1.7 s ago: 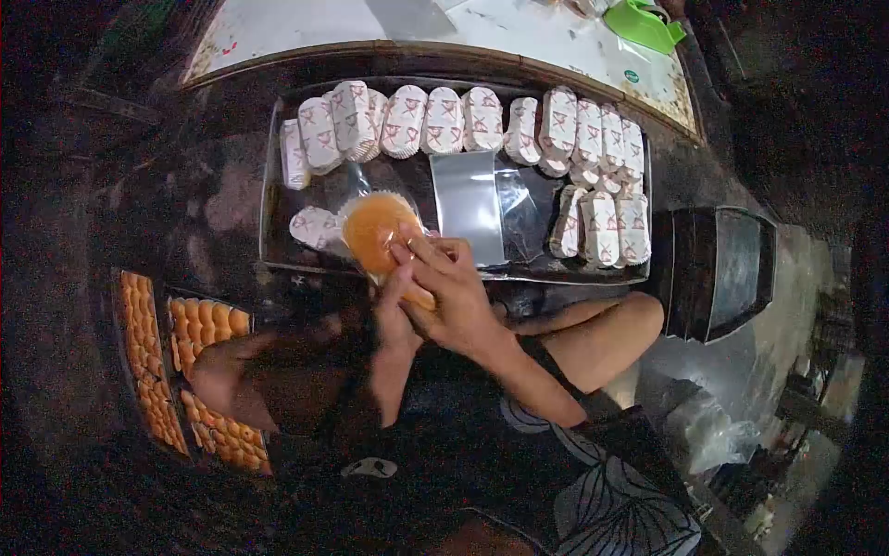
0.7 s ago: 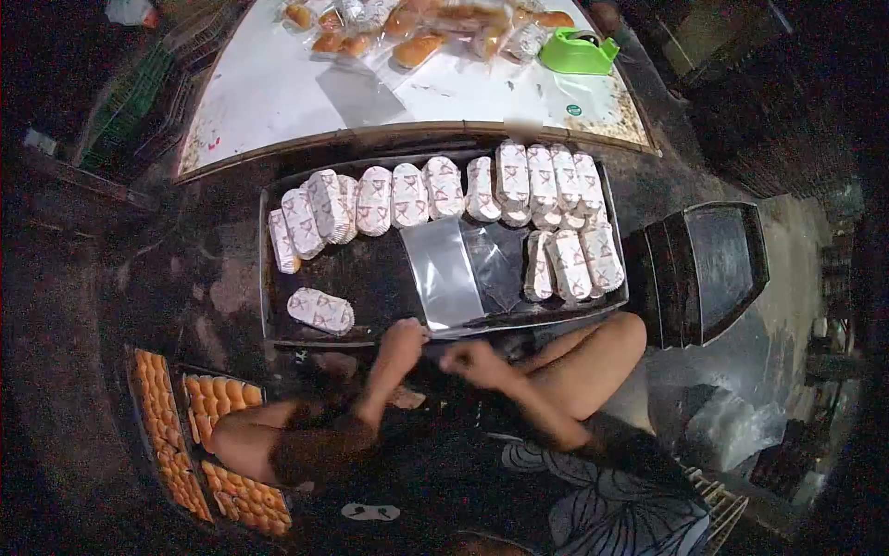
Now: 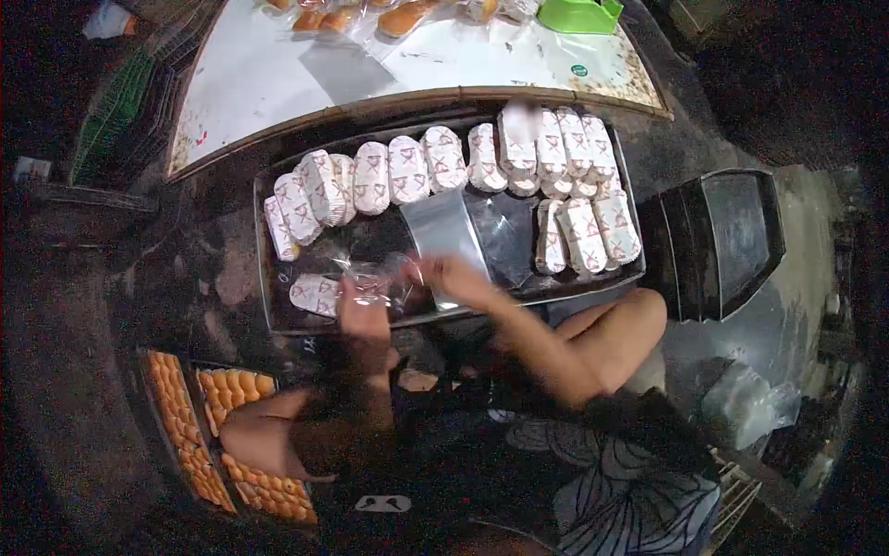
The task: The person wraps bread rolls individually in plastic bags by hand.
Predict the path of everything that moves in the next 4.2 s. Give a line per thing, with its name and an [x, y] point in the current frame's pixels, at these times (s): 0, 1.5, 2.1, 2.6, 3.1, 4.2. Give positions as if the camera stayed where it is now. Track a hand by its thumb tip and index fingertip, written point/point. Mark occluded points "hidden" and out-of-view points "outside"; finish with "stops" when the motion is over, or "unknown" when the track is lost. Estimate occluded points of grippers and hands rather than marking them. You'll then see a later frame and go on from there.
bread roll in paper liner: [550, 235] [391, 265] hidden hidden hidden hidden
clear plastic bag: [369, 282] [396, 281] hidden hidden hidden hidden
bread roll in paper liner: [582, 235] [582, 235] [582, 235] [580, 236] [462, 307] [402, 279]
clear plastic bag: hidden hidden [445, 270] [380, 267] [390, 273] [408, 289]
left hand: [346, 282]/[364, 264] [426, 316]/[423, 293] [470, 331]/[468, 322] [394, 280]/[409, 267] [375, 296]/[385, 258] [442, 330]/[441, 310]
right hand: [422, 254]/[431, 216] [436, 291]/[437, 269] [467, 317]/[478, 301] [532, 250]/[571, 216] [469, 313]/[471, 263] [447, 302]/[448, 268]

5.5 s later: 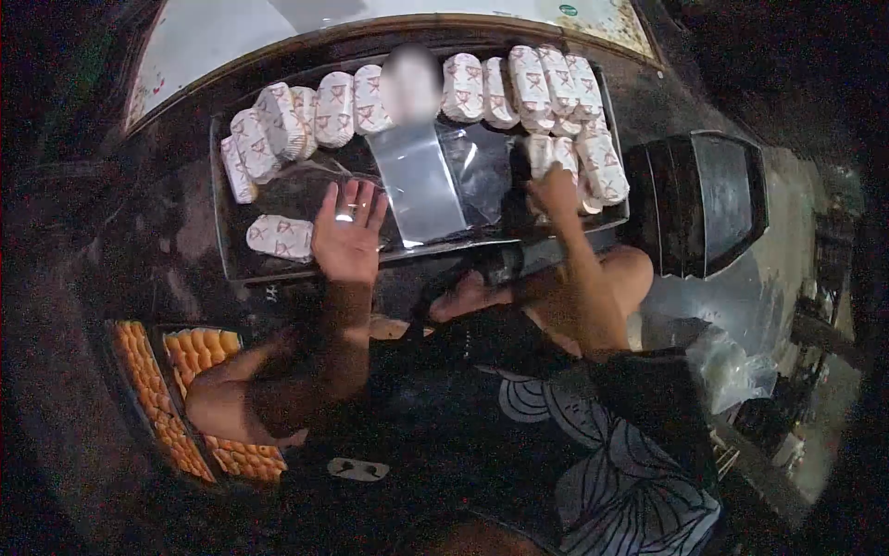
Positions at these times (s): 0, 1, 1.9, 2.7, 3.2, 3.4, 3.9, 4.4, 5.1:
bread roll in paper liner: [540, 167] [379, 266] hidden hidden hidden hidden hidden hidden hidden
clear plastic bag: [333, 197] [358, 238] hidden hidden hidden hidden hidden hidden hidden
bread roll in paper liner: hidden [588, 180] [588, 180] [599, 176] [611, 172] [502, 254] [390, 284] [340, 272] hidden
clear plastic bag: hidden hidden [423, 190] [334, 209] [292, 236] [313, 231] [337, 235] [334, 264] hidden
bread roll in paper liner: hidden [545, 180] [545, 180] [555, 177] [471, 314] [434, 266] stops
left hand: [324, 199]/[338, 182] [393, 286]/[384, 246] [424, 257]/[420, 253] [325, 213]/[342, 197] [268, 247]/[282, 217] [292, 248]/[303, 218] [347, 256]/[324, 210] [355, 289]/[357, 256] [398, 260]/[398, 254]
right hand: [528, 184]/[555, 167] [405, 269]/[426, 216] [435, 283]/[447, 282] [543, 173]/[574, 159] [617, 181]/[627, 153] [503, 257]/[502, 211] [385, 266]/[426, 202] [368, 308]/[386, 242] [424, 329]/[424, 308]

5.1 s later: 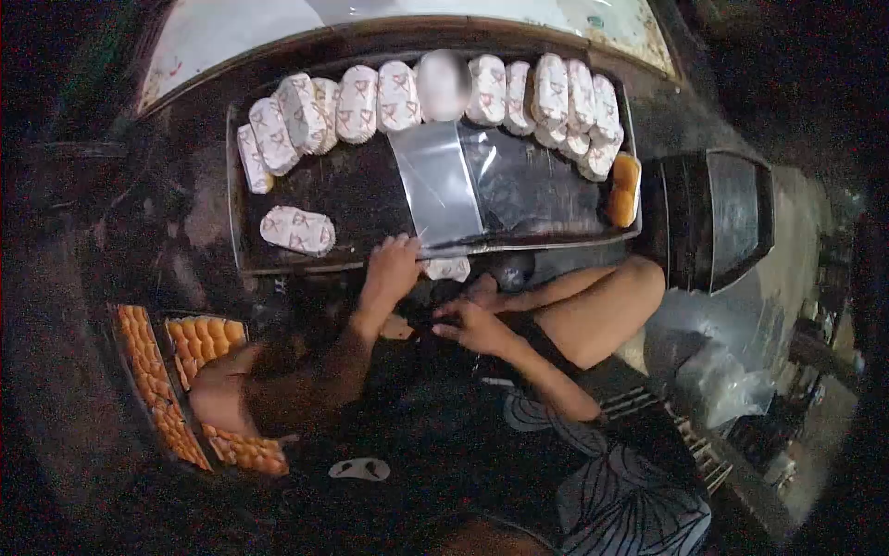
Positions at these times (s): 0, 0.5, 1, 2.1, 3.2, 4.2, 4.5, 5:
bread roll in paper liner: [446, 268] [446, 268] [446, 268] [454, 275] [385, 275] outside stops
clear plastic bag: [438, 188] [414, 260] [407, 295] [300, 273] [329, 255] outside stops
clear plastic bag: hidden hidden hidden hidden hidden [438, 187] [437, 190] [382, 196]
left hand: [414, 260]/[414, 253] [424, 278]/[425, 271] [411, 291]/[413, 293] [280, 274]/[286, 254] [310, 286]/[308, 244] [438, 256]/[438, 237] [424, 259]/[419, 257] [393, 201]/[405, 190]
right hand: [437, 329]/[437, 309] [444, 288]/[458, 293] [437, 290]/[438, 289] [425, 279]/[421, 269] [386, 299]/[405, 247] [411, 84]/[420, 44] [442, 288]/[448, 283] [437, 202]/[405, 193]

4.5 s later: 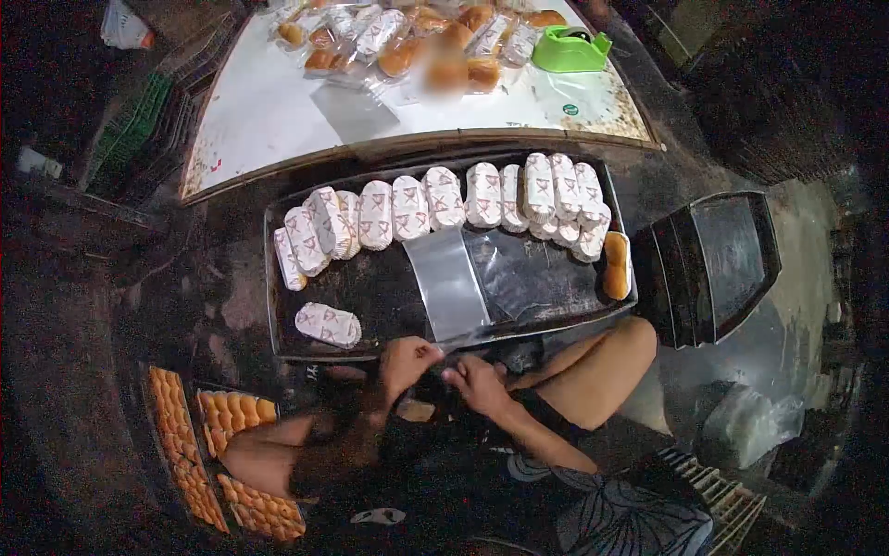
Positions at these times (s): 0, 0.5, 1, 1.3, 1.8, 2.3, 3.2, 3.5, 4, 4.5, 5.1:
bread roll in paper liner: [588, 192] [588, 192] [560, 216] [527, 292] [425, 356] [388, 339] [370, 333] [386, 346] [459, 78] hidden hidden
clear plastic bag: [447, 289] [400, 297] [338, 303] [339, 306] [359, 295] [379, 322] [357, 321] [390, 348] [459, 81] hidden hidden
bread roll in paper liner: [539, 186] [539, 186] [519, 234] [463, 302] [459, 302] [459, 302] [459, 302] [459, 302] [481, 290] [521, 295] [521, 295]
bread roll in paper liner: [564, 186] [564, 186] [536, 222] [494, 296] [490, 289] [490, 289] [490, 289] [490, 289] [511, 284] [546, 269] [545, 263]
left hand: [436, 350]/[432, 348] [406, 303]/[415, 293] [312, 316]/[334, 290] [305, 326]/[327, 299] [326, 328]/[340, 292] [379, 349]/[396, 329] [368, 356]/[386, 332] [424, 375]/[428, 359] [454, 351]/[440, 326] [448, 348]/[445, 335] [476, 352]/[475, 341]
right hand: [451, 373]/[457, 369] [439, 304]/[415, 296] [542, 259]/[543, 236] [537, 308]/[515, 301] [412, 356]/[428, 301] [406, 347]/[424, 310] [410, 360]/[420, 336] [411, 359]/[421, 343] [478, 299]/[476, 269] [554, 264]/[532, 261] [480, 359]/[480, 346]

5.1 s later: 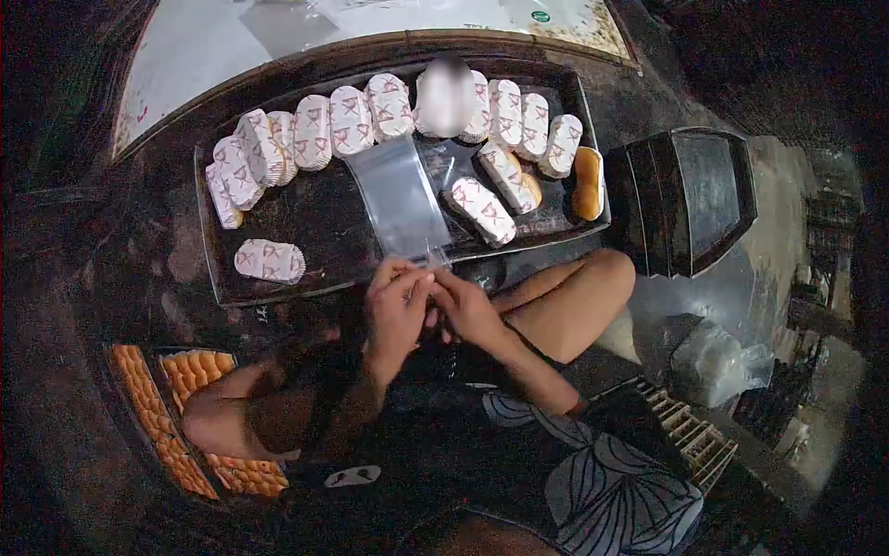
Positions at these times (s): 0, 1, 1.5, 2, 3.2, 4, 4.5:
bread roll in paper liner: [482, 210] [379, 312] [354, 314] [330, 239] outside hidden hidden
clear plastic bag: [400, 206] [294, 252] [299, 274] [339, 247] outside hidden hidden
bread roll in paper liner: [510, 177] [510, 177] [510, 177] [510, 177] [510, 177] [318, 264] outside
clear plastic bag: hidden hidden hidden hidden [343, 248] [309, 254] outside
left hand: [430, 281]/[427, 267] [268, 271]/[281, 235] [273, 300]/[256, 254] [384, 297]/[360, 267] [336, 240]/[347, 224] [310, 285]/[314, 249] [394, 273]/[390, 258]
right hand: [435, 288]/[434, 272] [390, 309]/[387, 268] [360, 313]/[372, 260] [380, 261]/[379, 231] [454, 230]/[480, 199] [369, 324]/[359, 280] [333, 145]/[346, 103]

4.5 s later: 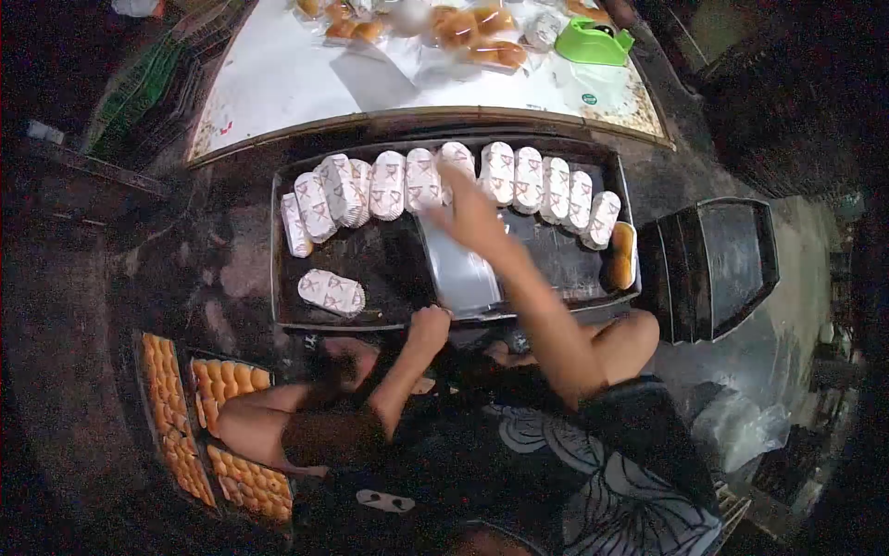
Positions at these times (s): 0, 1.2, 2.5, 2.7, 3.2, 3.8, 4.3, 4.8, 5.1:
bread roll in paper liner: [457, 170] [391, 256] [414, 343] [401, 303] hidden hidden hidden hidden hidden
clear plastic bag: [461, 264] [301, 296] [373, 298] [396, 296] hidden hidden hidden hidden hidden
bread roll in paper liner: [422, 181] [422, 181] [422, 181] [422, 181] [422, 181] [422, 181] [422, 181] [406, 171] [424, 318]
clear plastic bag: hidden hidden hidden hidden [465, 275] [452, 275] [389, 303] [323, 316] [307, 310]
bread roll in paper liner: [388, 185] [388, 185] [388, 185] [388, 185] [388, 185] [388, 185] [388, 185] [397, 227] [398, 212]
bread roll in paper liner: hidden [337, 237] [377, 239] stops
bread roll in paper liner: [340, 189] [322, 210] [341, 282] [341, 282] [341, 282] [341, 282] [341, 282] hidden hidden
left hand: [448, 320]/[445, 308] [275, 308]/[294, 285] [414, 327]/[409, 297] [421, 342]/[411, 316] [456, 318]/[460, 303] [453, 326]/[453, 318] [366, 295]/[368, 276] [289, 307]/[297, 293] [283, 315]/[295, 291]
right hand: [427, 200]/[439, 167] [411, 245]/[401, 240] [425, 354]/[448, 312] [420, 350]/[439, 301] [448, 167]/[478, 124] [465, 351]/[480, 351] [414, 283]/[395, 273] [419, 167]/[409, 173] [439, 303]/[426, 281]

